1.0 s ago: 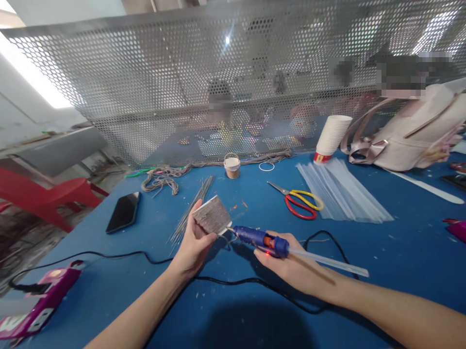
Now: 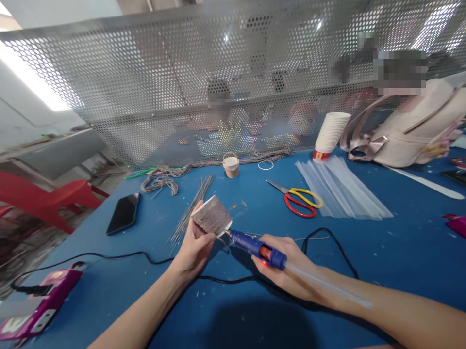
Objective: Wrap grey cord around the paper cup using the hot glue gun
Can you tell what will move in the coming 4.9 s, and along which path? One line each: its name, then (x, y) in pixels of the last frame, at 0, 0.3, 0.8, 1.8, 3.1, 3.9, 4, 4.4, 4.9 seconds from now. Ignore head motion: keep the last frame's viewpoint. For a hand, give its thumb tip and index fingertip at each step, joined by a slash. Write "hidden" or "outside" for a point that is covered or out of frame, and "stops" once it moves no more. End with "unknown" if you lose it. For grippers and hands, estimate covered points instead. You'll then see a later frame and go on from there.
cord-wrapped paper cup: (212, 217) (210, 219) (208, 219) (209, 219) (206, 219) (196, 209) (197, 210) stops
blue hot glue gun: (258, 249) (259, 246) (261, 240) (261, 240) (260, 239) (251, 204) (250, 202) (249, 199) (247, 199)
grey cord strand: (226, 246) (225, 249) (224, 251) (222, 253) (222, 251) (241, 239) (240, 240) (241, 239) (216, 240)
left hand: (216, 231)/(204, 202) (216, 229)/(204, 204) (214, 228)/(204, 204) (212, 230)/(205, 204) (207, 231)/(205, 206) (200, 218)/(194, 198) (201, 218)/(195, 199) (203, 219)/(197, 200) (205, 223)/(192, 201)
right hand: (256, 260)/(262, 263) (257, 256)/(265, 261) (257, 250)/(271, 257) (256, 251)/(269, 257) (257, 251)/(270, 254) (265, 206)/(255, 204) (263, 202)/(252, 201) (262, 199)/(248, 196) (216, 249)/(206, 229)

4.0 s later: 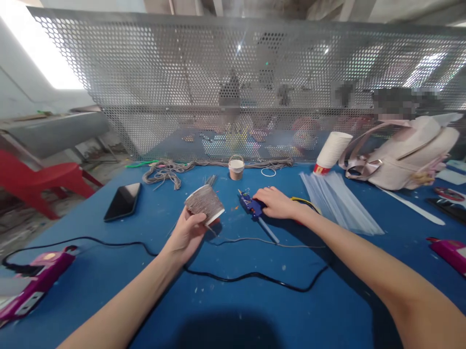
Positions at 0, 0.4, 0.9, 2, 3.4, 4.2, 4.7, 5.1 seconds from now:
cord-wrapped paper cup: (205, 205) (206, 205) (207, 206) (216, 218) stops
grey cord strand: (244, 238) (245, 239) (221, 236) (229, 231) (231, 228) (232, 225) stops
left hand: (209, 213)/(203, 194) (211, 214)/(205, 195) (214, 218)/(200, 196) (227, 222)/(212, 211) (232, 233)/(217, 214) (229, 231)/(216, 211) stops
right hand: (265, 206)/(254, 204) (264, 203)/(250, 199) (220, 245)/(211, 224) (229, 227)/(230, 234) (232, 223)/(233, 229) (235, 222)/(235, 228) stops

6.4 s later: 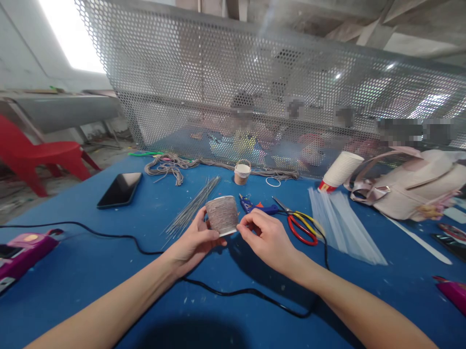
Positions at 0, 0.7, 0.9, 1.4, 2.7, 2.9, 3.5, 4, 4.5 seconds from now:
cord-wrapped paper cup: (222, 215) (221, 217) (215, 211) (212, 205) (213, 206) (213, 207) (207, 202) (238, 238) (236, 233)
grey cord strand: (237, 227) (230, 236) (239, 246) (249, 257) (249, 256) (249, 257) (251, 252) (252, 265) (245, 267)
left hand: (224, 235)/(220, 206) (229, 235)/(223, 207) (225, 227)/(218, 201) (220, 222)/(214, 197) (221, 223)/(216, 199) (221, 223)/(216, 198) (217, 217)/(208, 192) (247, 256)/(227, 215) (246, 254)/(218, 209)
right hand: (241, 225)/(241, 233) (234, 232)/(236, 238) (257, 216)/(248, 213) (267, 216)/(258, 211) (255, 218)/(253, 209) (255, 219)/(256, 211) (282, 234)/(278, 224) (253, 262)/(249, 244) (253, 268)/(250, 237)

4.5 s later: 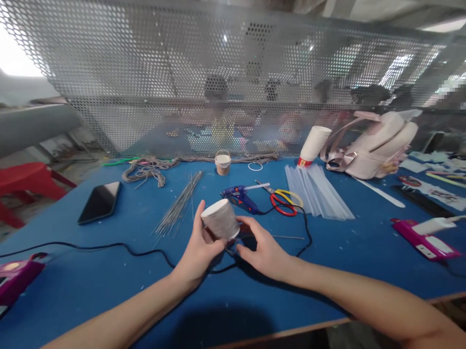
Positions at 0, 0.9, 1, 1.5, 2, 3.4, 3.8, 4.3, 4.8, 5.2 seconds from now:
cord-wrapped paper cup: (221, 221) (208, 202) (206, 202) (202, 201) (197, 201) (201, 207) stops
blue hot glue gun: (239, 196) (239, 196) (239, 196) (239, 196) (239, 191) (244, 238) (244, 238) (245, 237) stops
grey cord strand: (232, 248) (219, 224) (216, 231) (237, 247) (233, 248) (229, 245) stops
left hand: (230, 237)/(202, 203) (217, 216)/(196, 193) (215, 215)/(195, 195) (211, 214)/(195, 194) (206, 215)/(188, 195) (210, 223)/(187, 197) (210, 223)/(188, 196) (210, 222)/(188, 196) (207, 223)/(191, 194) (208, 224)/(193, 195)
right hand: (238, 248)/(234, 222) (219, 231)/(217, 232) (215, 240)/(214, 250) (248, 205)/(249, 205) (237, 198)/(235, 199) (244, 244)/(245, 246) stops

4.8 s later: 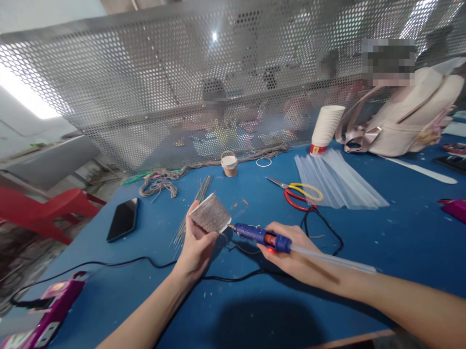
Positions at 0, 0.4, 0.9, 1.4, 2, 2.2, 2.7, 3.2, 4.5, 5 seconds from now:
blue hot glue gun: (262, 238) (263, 241) (264, 236) (264, 237) (264, 240) (264, 239) (265, 238) (264, 241) (244, 200) (240, 204)
left hand: (219, 230)/(200, 202) (220, 231)/(202, 202) (217, 232)/(202, 201) (214, 233)/(205, 201) (213, 235)/(204, 200) (213, 236)/(204, 200) (211, 237)/(203, 199) (209, 237)/(204, 199) (209, 223)/(190, 198) (206, 227)/(191, 198)
right hand: (262, 245)/(266, 249) (262, 248)/(265, 250) (262, 246)/(269, 250) (262, 247)/(271, 252) (261, 249)/(271, 254) (262, 248)/(273, 254) (262, 246)/(273, 252) (261, 247)/(273, 253) (255, 199)/(246, 201) (251, 205)/(239, 201)

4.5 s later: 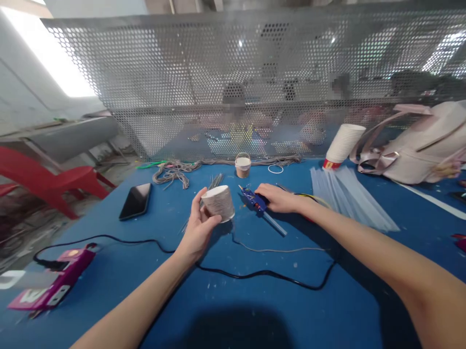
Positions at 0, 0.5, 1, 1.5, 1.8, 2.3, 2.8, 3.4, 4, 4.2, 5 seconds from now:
cord-wrapped paper cup: (218, 205) (219, 204) (220, 205) (223, 208) (224, 209) stops
grey cord strand: (255, 250) (255, 251) (236, 228) (238, 225) (238, 226) (240, 224) (240, 224) (241, 224) stops
left hand: (221, 216)/(206, 190) (219, 219)/(207, 190) (228, 220)/(207, 190) (234, 226)/(212, 192) (234, 227)/(213, 194) (234, 227)/(216, 195) (232, 226)/(216, 194) (230, 227)/(217, 193) (230, 227)/(222, 195) (231, 227)/(222, 196) (228, 225)/(226, 199)
right hand: (264, 202)/(255, 202) (261, 206)/(249, 201) (231, 232)/(237, 228) (239, 226)/(242, 229) (239, 226)/(243, 230) (241, 225)/(244, 229) (242, 223)/(244, 228) (242, 223)/(243, 229) (242, 225)/(242, 231) stops

